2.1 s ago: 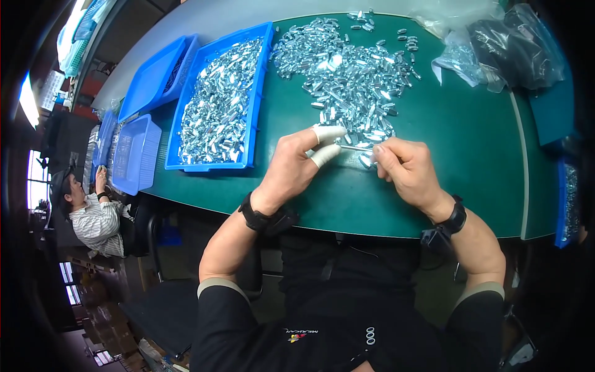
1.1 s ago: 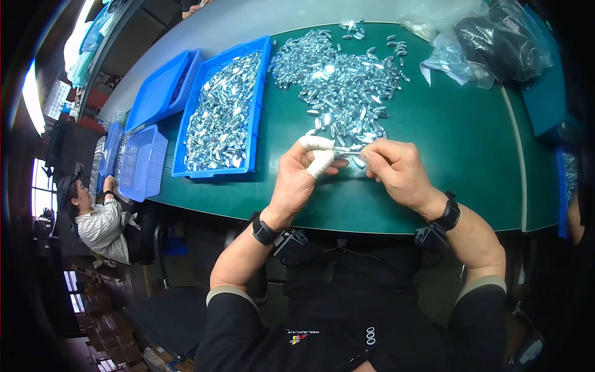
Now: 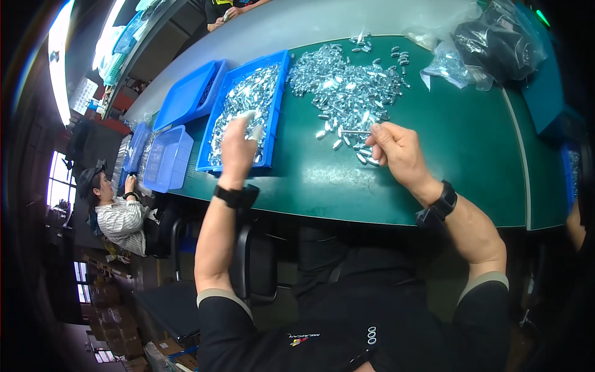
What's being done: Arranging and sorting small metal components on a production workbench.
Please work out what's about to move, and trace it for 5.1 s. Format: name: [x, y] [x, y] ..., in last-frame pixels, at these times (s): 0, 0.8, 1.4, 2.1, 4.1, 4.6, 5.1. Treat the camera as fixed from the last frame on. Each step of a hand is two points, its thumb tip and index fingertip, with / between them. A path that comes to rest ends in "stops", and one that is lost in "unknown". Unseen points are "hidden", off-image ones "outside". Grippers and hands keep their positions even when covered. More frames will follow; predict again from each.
thin metal rod tool: [358, 132] [352, 146] [353, 153] [409, 135] [347, 168] [349, 171] [346, 181]
small silver metal component: hidden hidden hidden hidden [329, 162] [330, 168] [342, 181]
left hand: [266, 128]/[260, 116] [332, 158]/[329, 149] [342, 161]/[339, 154] [256, 132]/[251, 123] [322, 162]/[325, 157] [323, 169]/[324, 163] [339, 185]/[336, 176]
right hand: [374, 125]/[370, 146] [364, 139]/[364, 155] [359, 146]/[364, 163] [421, 131]/[420, 143] [360, 168]/[358, 168] [362, 169]/[360, 170] [357, 176]/[361, 185]

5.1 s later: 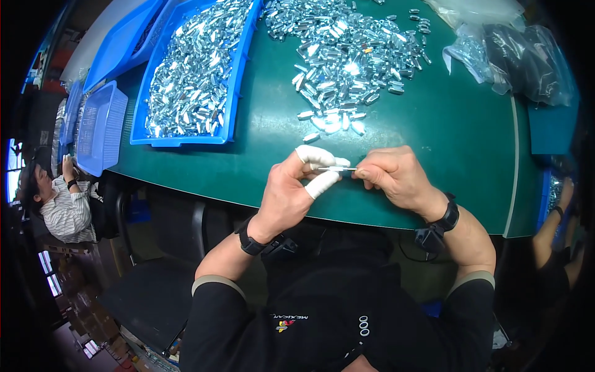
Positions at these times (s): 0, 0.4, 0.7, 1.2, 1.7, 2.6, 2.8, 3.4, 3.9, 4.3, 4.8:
thin metal rod tool: [340, 168] [339, 172] [353, 143] [348, 143] [345, 149] [345, 166] [351, 139] [350, 138] [346, 142] [349, 145] [353, 159]
small silver metal component: [336, 168] [343, 170] [256, 124] hidden hidden hidden hidden hidden hidden hidden hidden
small silver metal component: [311, 138] [311, 138] [311, 138] [318, 143] [322, 151] [342, 166] [257, 107] hidden hidden hidden hidden
small silver metal component: hidden hidden hidden hidden hidden hidden hidden [304, 113] [315, 130] [324, 138] [346, 159]
left hand: [331, 173]/[328, 160] [334, 181]/[332, 170] [256, 137]/[249, 124] [303, 151]/[306, 138] [315, 159]/[314, 150] [330, 168]/[330, 160] [246, 117]/[243, 105] [296, 123]/[303, 109] [312, 134]/[311, 120] [318, 142]/[317, 127] [338, 159]/[340, 145]
right hand: [358, 166]/[358, 174] [354, 169]/[358, 179] [370, 147]/[370, 164] [367, 146]/[363, 148] [368, 150]/[364, 150] [354, 165]/[362, 170] [371, 148]/[370, 159] [371, 145]/[370, 154] [367, 149]/[370, 159] [368, 150]/[369, 156] [363, 156]/[364, 166]

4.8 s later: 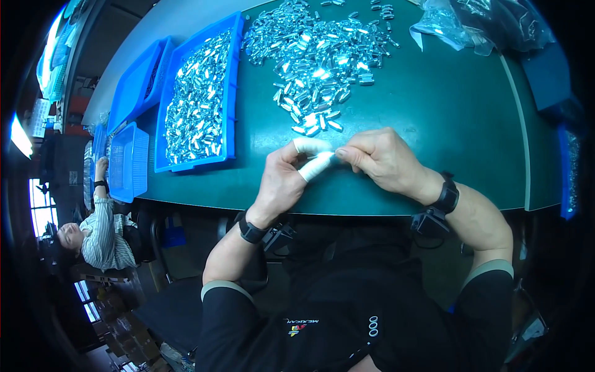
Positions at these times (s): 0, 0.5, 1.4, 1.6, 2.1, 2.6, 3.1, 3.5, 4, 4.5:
thin metal rod tool: [335, 154] [330, 129] [325, 143] [325, 145] [328, 150] [327, 138] [328, 135] [329, 131] [329, 137] [331, 136]
small silver metal component: [332, 156] [241, 120] hidden hidden hidden hidden hidden hidden hidden hidden
small silver metal component: [298, 129] [298, 129] [300, 144] [306, 149] [320, 153] [272, 132] hidden hidden hidden hidden
small silver metal component: hidden hidden hidden hidden hidden hidden hidden [298, 132] [306, 143] [315, 136]
left hand: [324, 158]/[324, 145] [240, 130]/[236, 118] [291, 151]/[290, 142] [299, 156]/[298, 146] [312, 159]/[310, 150] [260, 142]/[256, 132] [288, 120]/[287, 103] [294, 141]/[302, 121] [297, 151]/[314, 132] [306, 146]/[318, 129]
right hand: [341, 150]/[349, 159] [348, 130]/[353, 147] [342, 142]/[345, 149] [343, 143]/[345, 147] [341, 147]/[345, 154] [342, 140]/[349, 155] [343, 137]/[351, 151] [347, 133]/[352, 144] [347, 133]/[356, 146] [345, 140]/[344, 142]

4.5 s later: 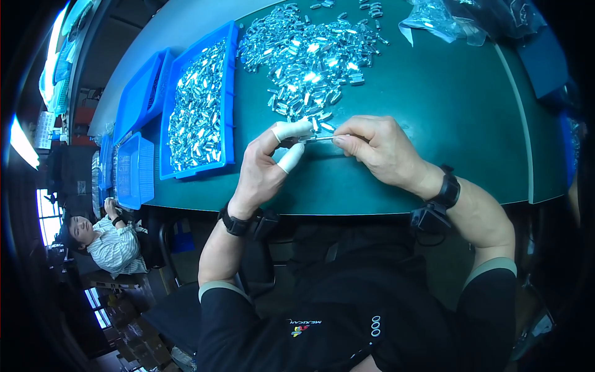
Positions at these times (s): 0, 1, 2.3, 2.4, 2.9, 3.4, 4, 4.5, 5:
thin metal rod tool: [324, 138] [325, 148] [319, 136] [320, 137] [319, 140] [317, 152] [317, 140] [319, 139] [322, 141]
small silver metal component: [310, 139] [322, 150] hidden hidden hidden hidden hidden hidden hidden
small silver metal component: hidden hidden [295, 137] [295, 139] [296, 143] [318, 150] hidden hidden hidden
small silver metal component: hidden hidden hidden hidden [278, 128] [278, 128] [278, 128] [295, 141] [308, 147]
left hand: [301, 149]/[311, 131] [320, 158]/[321, 146] [294, 144]/[286, 137] [297, 146]/[289, 137] [296, 149]/[289, 143] [317, 159]/[309, 149] [247, 126]/[240, 116] [292, 148]/[289, 138] [304, 155]/[299, 146]
right hand: [337, 141]/[338, 143] [332, 150]/[339, 155] [339, 139]/[341, 139] [339, 139]/[342, 139] [338, 139]/[340, 140] [331, 149]/[340, 159] [334, 137]/[343, 148] [337, 136]/[342, 141] [337, 133]/[341, 139]

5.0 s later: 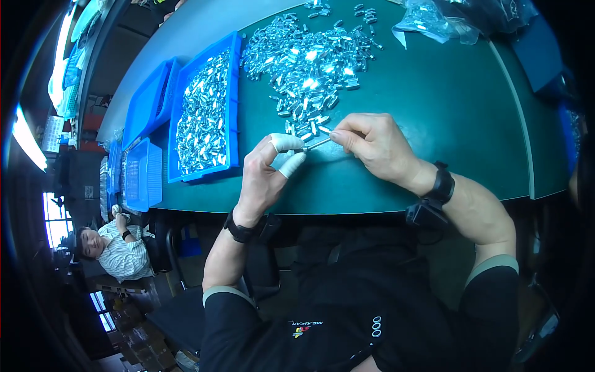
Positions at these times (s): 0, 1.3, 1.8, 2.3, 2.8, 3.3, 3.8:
small silver metal component: hidden [284, 133] [285, 139] [306, 149] [318, 150] hidden hidden
left hand: [303, 157]/[298, 148] [279, 141]/[284, 124] [282, 147]/[283, 132] [300, 156]/[304, 134] [312, 156]/[318, 135] [234, 135]/[228, 116] [277, 133]/[276, 126]
right hand: [333, 134]/[338, 140] [334, 129]/[345, 145] [332, 134]/[345, 148] [332, 147]/[338, 149] [333, 146]/[337, 147] [333, 131]/[344, 143] [336, 129]/[345, 139]

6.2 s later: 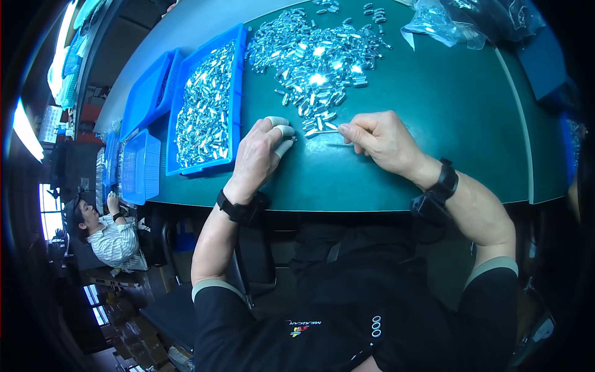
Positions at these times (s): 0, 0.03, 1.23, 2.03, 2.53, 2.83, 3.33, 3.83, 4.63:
thin metal rod tool: [324, 132] [325, 132] [324, 124] [324, 128] [322, 140] [326, 134] [327, 144] [326, 126] [330, 136]
small silver metal component: [293, 138] [293, 138] [246, 124] hidden hidden hidden hidden hidden hidden
small silver metal component: hidden hidden [310, 134] [304, 145] [308, 134] [311, 139] [323, 145] hidden hidden
left hand: [289, 143]/[290, 132] [290, 144]/[291, 133] [244, 131]/[239, 122] [299, 152]/[299, 141] [298, 135]/[300, 125] [303, 142]/[301, 132] [316, 148]/[314, 140] [264, 129]/[261, 110] [307, 149]/[307, 139]
right hand: [341, 126]/[350, 144] [341, 127]/[350, 144] [341, 124]/[347, 137] [341, 127]/[349, 138] [338, 138]/[344, 142] [341, 127]/[342, 133] [333, 137]/[343, 155] [343, 117]/[349, 137] [343, 130]/[353, 143]

